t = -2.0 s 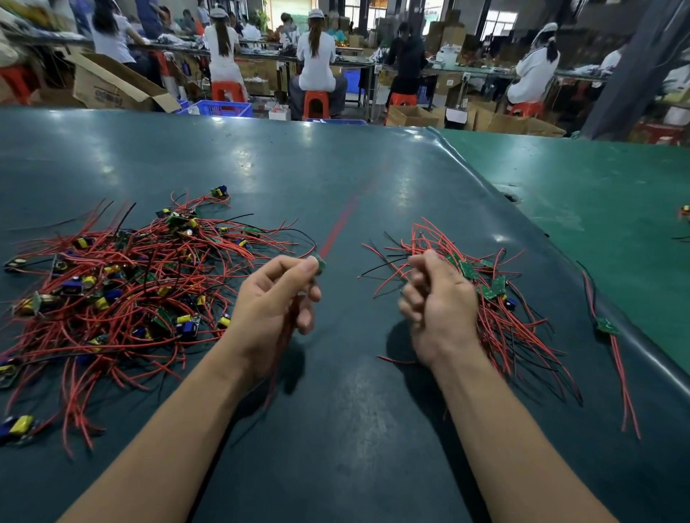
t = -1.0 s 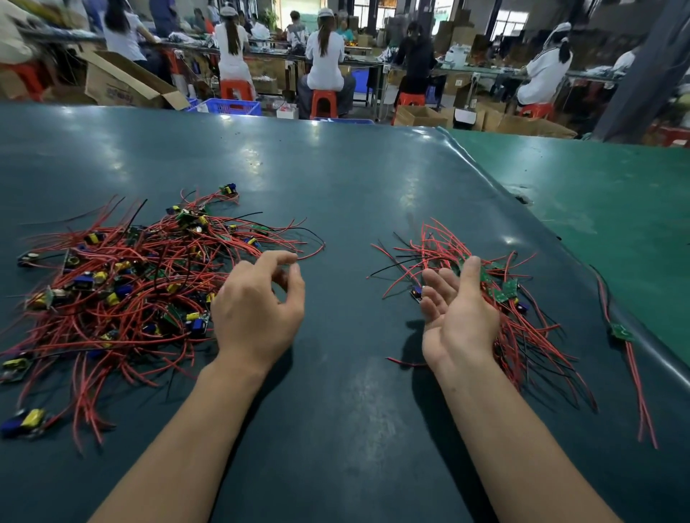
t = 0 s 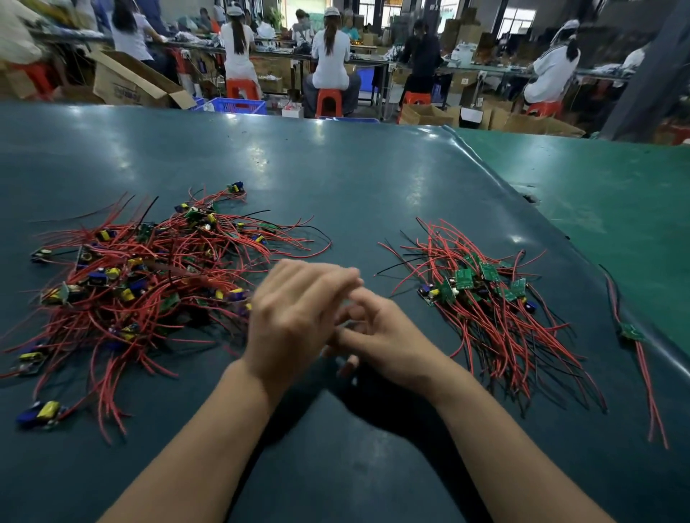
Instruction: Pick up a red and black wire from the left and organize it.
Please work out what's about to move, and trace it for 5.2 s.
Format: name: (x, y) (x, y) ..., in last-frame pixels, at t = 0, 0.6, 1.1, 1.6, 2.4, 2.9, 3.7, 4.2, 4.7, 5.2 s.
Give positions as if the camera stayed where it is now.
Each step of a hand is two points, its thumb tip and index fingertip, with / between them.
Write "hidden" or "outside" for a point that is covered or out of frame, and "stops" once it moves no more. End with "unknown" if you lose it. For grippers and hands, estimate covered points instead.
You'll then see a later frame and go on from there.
red and black wire with small circuit board: (341, 318) (351, 271) (340, 290) (335, 281) (358, 287) (359, 286) (351, 284) (352, 285) stops
left hand: (344, 276)/(349, 271) (397, 321)/(370, 339) (348, 293)/(355, 283) (328, 265)/(332, 263) (369, 314)/(369, 270) (350, 283)/(356, 278) (349, 296)/(341, 289) (356, 301)/(338, 282) (361, 305)/(339, 293) (359, 304)/(339, 291)
right hand: (326, 335)/(322, 307) (393, 264)/(390, 255) (372, 278)/(384, 254) (374, 283)/(377, 269) (362, 299)/(357, 274) (367, 275)/(357, 277) (360, 279)/(357, 285) (375, 273)/(368, 284) (408, 273)/(400, 262) (419, 272)/(415, 262)

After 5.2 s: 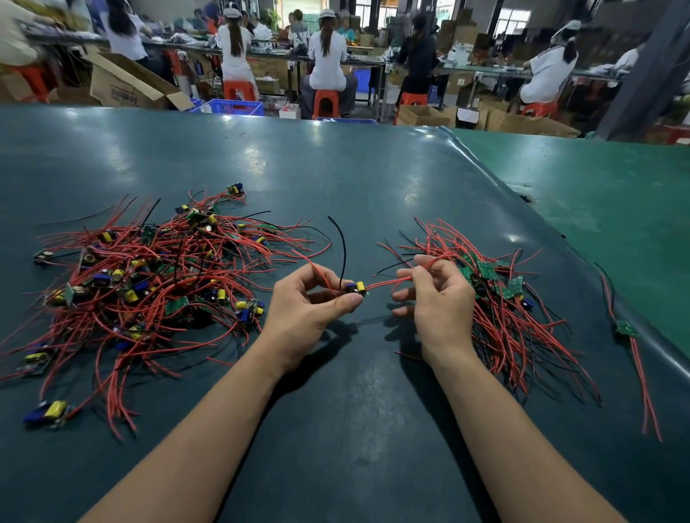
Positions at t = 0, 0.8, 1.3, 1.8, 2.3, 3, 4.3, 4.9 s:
red and black wire with small circuit board: (355, 288) (355, 286) (356, 287) (348, 278) (322, 270) (351, 315) stops
left hand: (359, 303)/(339, 290) (357, 303)/(340, 289) (358, 303)/(342, 288) (352, 293)/(337, 282) (318, 249)/(334, 254) (371, 285)/(380, 314) (368, 302)/(377, 324) (363, 302)/(373, 320)
right hand: (418, 271)/(413, 261) (421, 269)/(416, 262) (422, 266)/(416, 267) (427, 265)/(428, 256) (412, 254)/(392, 273) (367, 282)/(365, 302) (418, 254)/(408, 260) (361, 288)/(356, 305)

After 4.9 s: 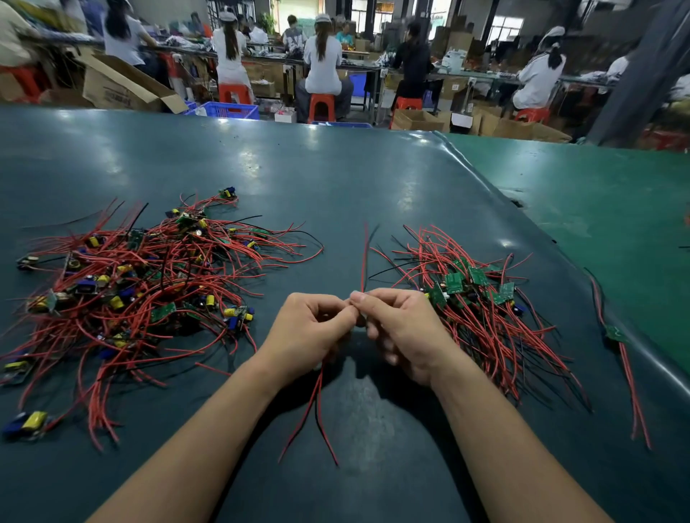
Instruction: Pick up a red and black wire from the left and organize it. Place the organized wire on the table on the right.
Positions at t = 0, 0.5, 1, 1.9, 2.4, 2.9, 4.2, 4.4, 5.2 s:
red and black wire with small circuit board: (345, 324) (345, 331) (345, 333) (403, 257) (426, 268) (448, 278) stops
left hand: (354, 308)/(363, 326) (365, 313)/(372, 335) (361, 318)/(369, 339) (273, 245)/(299, 257) (286, 255)/(297, 275) (249, 293)/(244, 288) (350, 272)/(365, 299) (351, 278)/(360, 281) (341, 277)/(361, 280)
right hand: (352, 294)/(347, 311) (412, 265)/(403, 277) (415, 266)/(431, 285) (393, 257)/(395, 254) (436, 270)/(430, 269) (392, 281)/(384, 279) (377, 265)/(356, 270) (372, 270)/(351, 275) (372, 272)/(360, 280)

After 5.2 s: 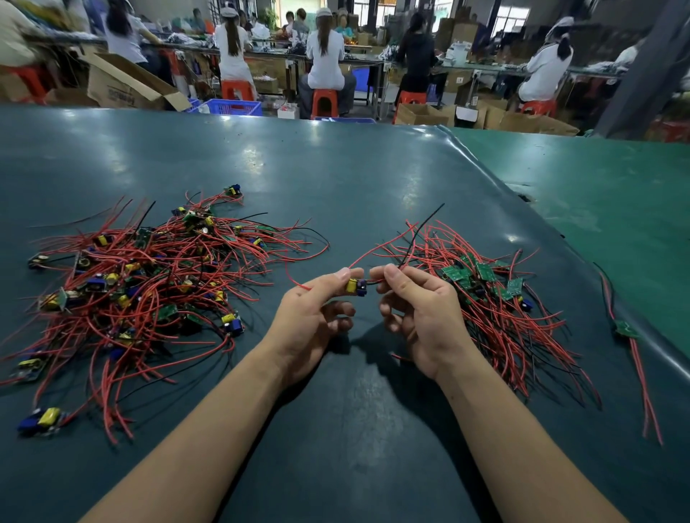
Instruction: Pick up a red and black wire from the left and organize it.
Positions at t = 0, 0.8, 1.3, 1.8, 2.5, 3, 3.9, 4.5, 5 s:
red and black wire with small circuit board: (356, 287) (356, 283) (356, 285) (365, 294) (367, 299) (363, 301) (357, 295) (314, 259) (354, 320)
left hand: (349, 274)/(369, 276) (352, 284)/(335, 276) (354, 289)/(330, 282) (364, 301)/(335, 293) (366, 306)/(344, 296) (367, 312)/(349, 297) (360, 305)/(342, 288) (308, 252)/(316, 245) (366, 305)/(372, 315)
right hand: (380, 269)/(369, 276) (369, 277)/(371, 278) (377, 271)/(375, 270) (408, 262)/(409, 250) (417, 261)/(426, 274) (430, 254)/(436, 257) (404, 260)/(396, 261) (368, 290)/(366, 298) (374, 286)/(347, 291)

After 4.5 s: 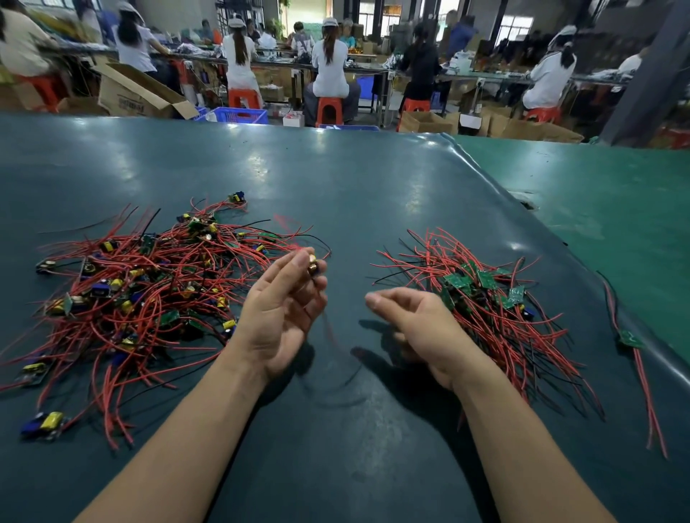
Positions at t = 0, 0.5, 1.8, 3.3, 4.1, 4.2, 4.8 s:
red and black wire with small circuit board: (313, 265) (352, 326) (346, 336) (349, 348) (350, 323) (352, 326) (353, 342)
left hand: (307, 259)/(315, 252) (364, 312)/(370, 321) (363, 325)/(366, 338) (366, 335)/(370, 355) (359, 302)/(369, 325) (360, 305)/(369, 328) (370, 323)/(370, 343)
right hand: (367, 296)/(364, 304) (372, 292)/(346, 298) (392, 285)/(383, 270) (411, 267)/(411, 268) (374, 284)/(371, 301) (378, 285)/(374, 288) (379, 285)/(371, 280)

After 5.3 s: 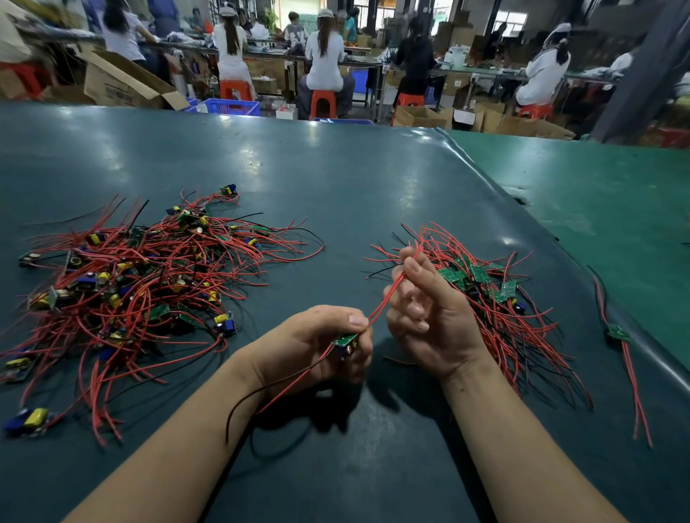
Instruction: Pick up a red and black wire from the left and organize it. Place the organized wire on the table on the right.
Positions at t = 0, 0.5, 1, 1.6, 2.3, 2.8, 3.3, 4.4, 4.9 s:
red and black wire with small circuit board: (345, 342) (345, 341) (347, 343) (346, 330) (338, 294) (436, 249) (449, 275) stops
left hand: (374, 331)/(366, 350) (365, 329)/(365, 349) (371, 332)/(365, 347) (367, 319)/(366, 338) (340, 277)/(354, 283) (222, 243)/(258, 247) (254, 274)/(234, 253) (249, 286)/(246, 273) (208, 270)/(168, 240)
right hand: (400, 266)/(399, 254) (391, 272)/(380, 256) (413, 259)/(399, 259) (368, 273)/(352, 295) (334, 303)/(341, 323) (414, 246)/(405, 240) (371, 281)/(364, 275) (357, 294)/(347, 292) (356, 293)/(346, 289)

